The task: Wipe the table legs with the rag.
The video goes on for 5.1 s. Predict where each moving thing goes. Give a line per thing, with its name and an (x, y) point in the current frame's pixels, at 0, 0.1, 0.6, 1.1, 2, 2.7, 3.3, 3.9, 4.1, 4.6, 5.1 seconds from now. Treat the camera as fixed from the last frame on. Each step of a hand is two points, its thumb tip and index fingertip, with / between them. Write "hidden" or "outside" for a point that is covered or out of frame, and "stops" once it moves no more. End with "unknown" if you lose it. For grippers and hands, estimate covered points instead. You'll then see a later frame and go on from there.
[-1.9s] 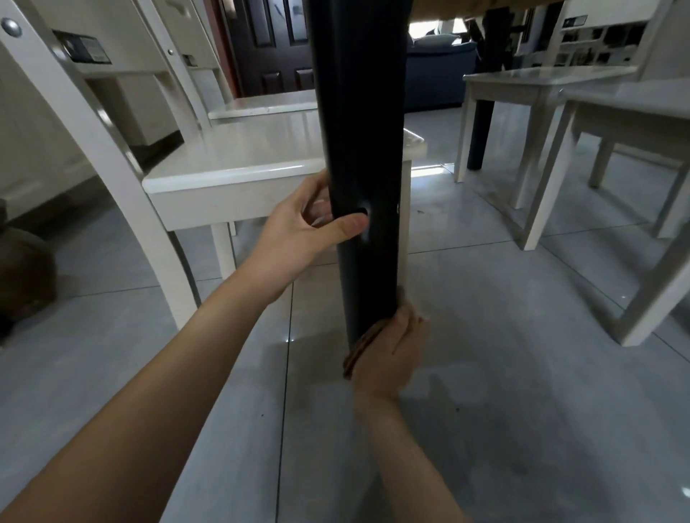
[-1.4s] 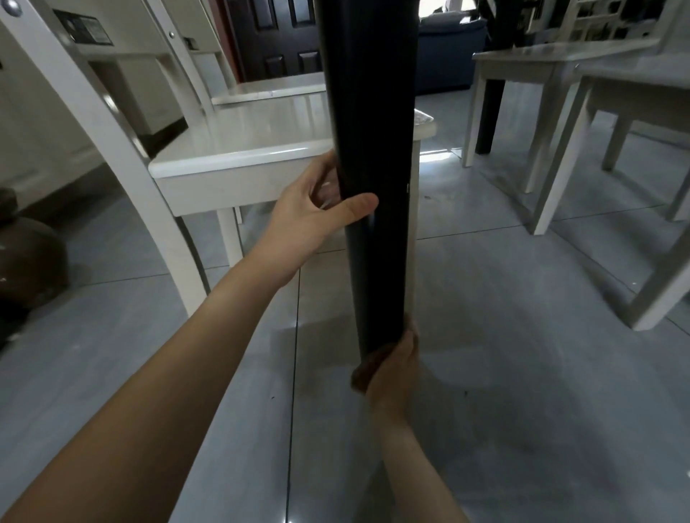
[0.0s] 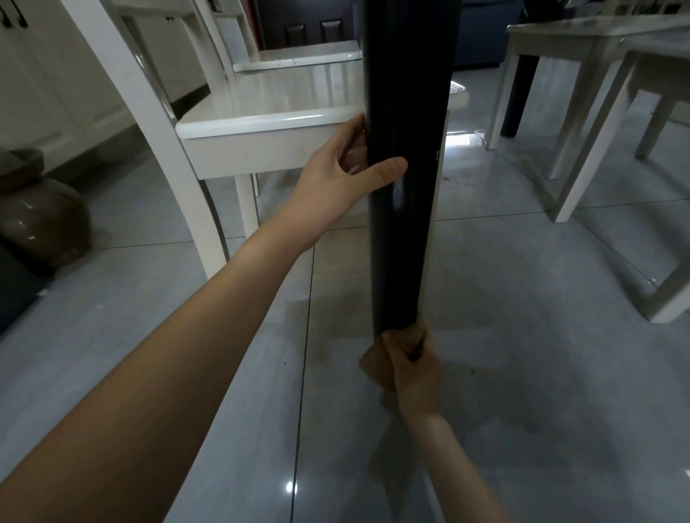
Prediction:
brown rag: (390, 354) (392, 352) (401, 265) (397, 289) (396, 425) hidden hidden hidden hidden hidden hidden
left hand: (394, 168)/(375, 125) (393, 169)/(375, 125) (394, 169)/(375, 124) (396, 170)/(382, 125) (360, 286)/(370, 284) unknown
right hand: (386, 339)/(411, 318) (386, 345)/(413, 318) (391, 253)/(424, 222) (395, 264)/(411, 250) (408, 404)/(406, 397) unknown

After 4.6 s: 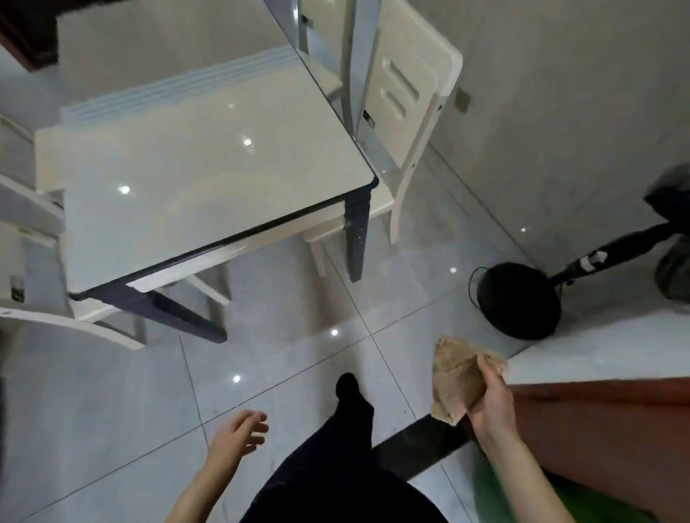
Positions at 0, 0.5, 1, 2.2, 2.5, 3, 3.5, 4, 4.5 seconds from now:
brown rag: (460, 376) (417, 243) (363, 222) (362, 233) (359, 257) (357, 254) (359, 229) (362, 229) (364, 255)
left hand: (260, 418)/(267, 425) (344, 259)/(345, 261) (354, 221)/(349, 210) (353, 224)/(349, 209) (353, 225)/(350, 210) stops
right hand: (470, 356)/(464, 352) (427, 228)/(422, 232) (360, 218)/(364, 205) (361, 228)/(365, 218) (364, 246)/(362, 237) (361, 246)/(361, 236) (359, 226)/(366, 215) (368, 225)/(364, 220) (365, 247)/(361, 242)

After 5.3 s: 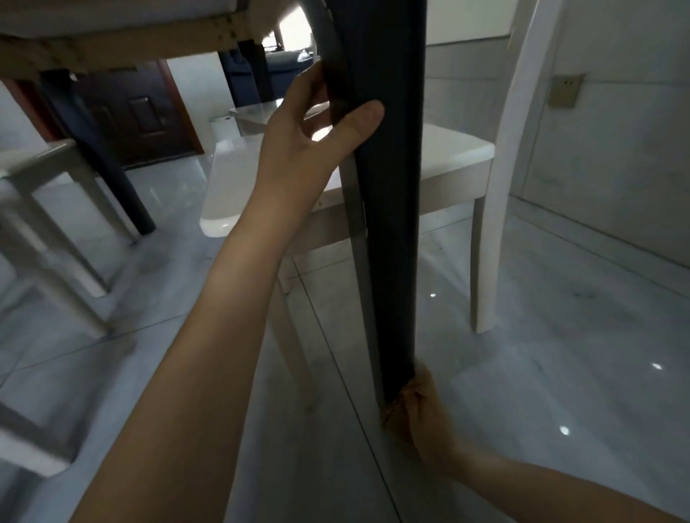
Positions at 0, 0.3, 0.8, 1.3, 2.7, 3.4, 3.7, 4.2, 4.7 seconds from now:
brown rag: (403, 403) (403, 419) (400, 244) (401, 286) (403, 246) (410, 368) (412, 433) hidden hidden
left hand: (375, 107)/(341, 72) (373, 109)/(337, 71) (384, 104)/(342, 58) (377, 103)/(342, 55) (367, 97)/(343, 48) (362, 130)/(330, 89) (361, 308)/(363, 293) unknown
right hand: (396, 383)/(405, 372) (410, 397)/(403, 379) (397, 217)/(394, 209) (400, 264)/(408, 227) (414, 206)/(404, 191) (412, 344)/(405, 353) (419, 411)/(407, 412) unknown

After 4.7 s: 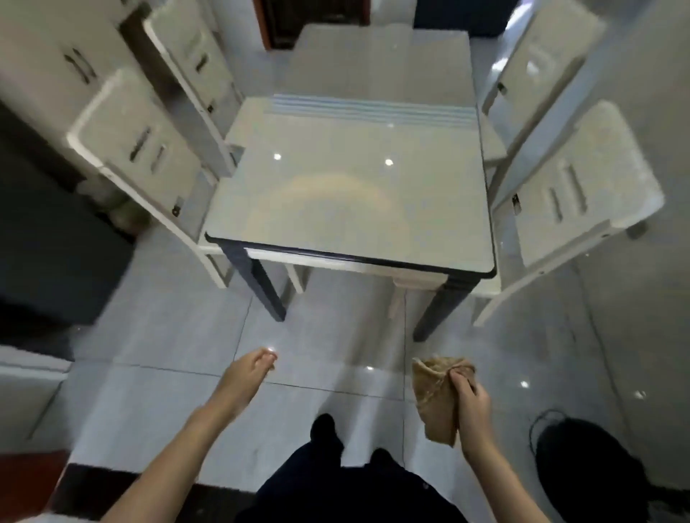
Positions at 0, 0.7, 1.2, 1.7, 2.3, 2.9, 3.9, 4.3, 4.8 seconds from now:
brown rag: (440, 395) (273, 409) (176, 364) (113, 293) (22, 208) (69, 158) (137, 60) (145, 23) outside
left hand: (274, 355)/(279, 364) outside outside outside outside outside (71, 63)/(71, 61) (77, 48)/(81, 51) (120, 5)/(124, 8)
right hand: (451, 374)/(442, 373) (267, 401)/(261, 404) (174, 351)/(173, 357) (112, 283)/(112, 286) (24, 197)/(21, 199) (75, 153)/(72, 151) (139, 56)/(141, 58) (148, 21)/(146, 19) outside

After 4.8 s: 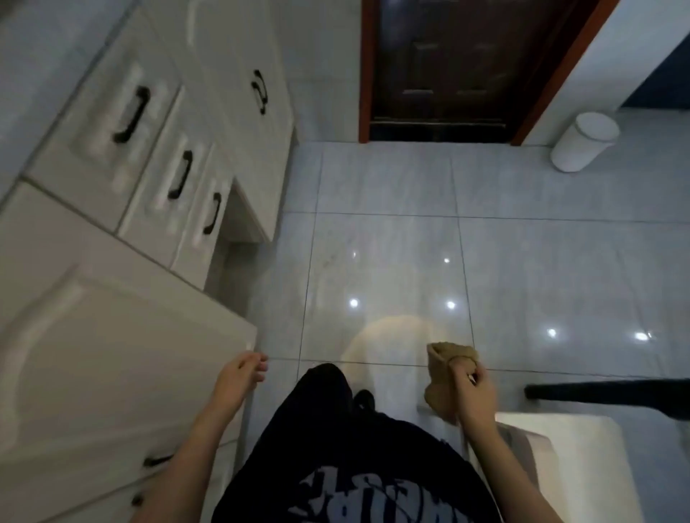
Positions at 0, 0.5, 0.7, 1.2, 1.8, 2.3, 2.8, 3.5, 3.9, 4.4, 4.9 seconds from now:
brown rag: (446, 377) (496, 288) (524, 281) (633, 283) outside outside outside outside outside outside outside
left hand: (257, 360)/(268, 366) (339, 211)/(343, 218) (379, 174)/(382, 180) (510, 168)/(508, 174) outside/(688, 184) outside outside outside outside outside outside
right hand: (452, 360)/(450, 361) (510, 280)/(500, 290) (546, 274)/(537, 278) (639, 287)/(642, 281) outside outside outside outside outside outside outside

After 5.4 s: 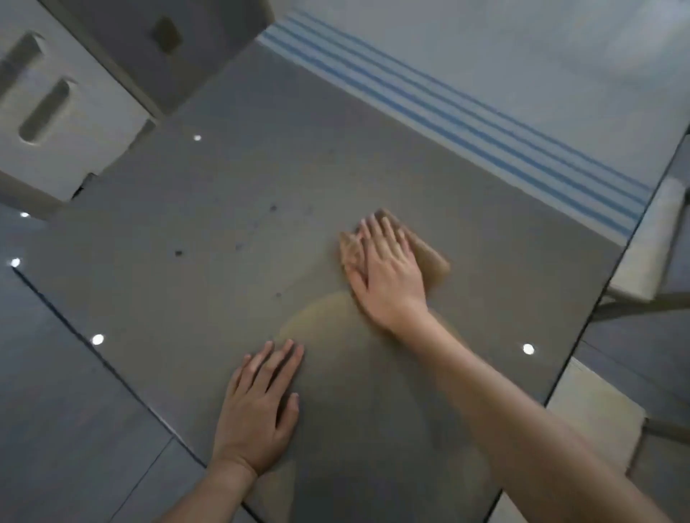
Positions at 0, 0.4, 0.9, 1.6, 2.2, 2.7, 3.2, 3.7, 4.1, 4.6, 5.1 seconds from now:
brown rag: (392, 259) (539, 291) (394, 224) (412, 217) (331, 232) (429, 172) (404, 225) (237, 272) (239, 272) (322, 170) (233, 289)
left hand: (296, 397)/(301, 350) (297, 386)/(297, 353) (295, 389)/(301, 349) (296, 385)/(305, 355) (296, 394)/(301, 347) (295, 394)/(298, 347) (296, 395)/(299, 348) (298, 402)/(300, 366) (248, 402)/(267, 361) (106, 258)/(103, 227) (103, 256)/(102, 225)
right hand: (354, 261)/(370, 226) (496, 281)/(512, 249) (356, 225)/(368, 193) (379, 226)/(377, 188) (292, 237)/(302, 203) (399, 157)/(434, 137) (368, 234)/(370, 195) (200, 288)/(205, 249) (205, 291)/(206, 248) (291, 154)/(327, 132) (218, 325)/(192, 286)

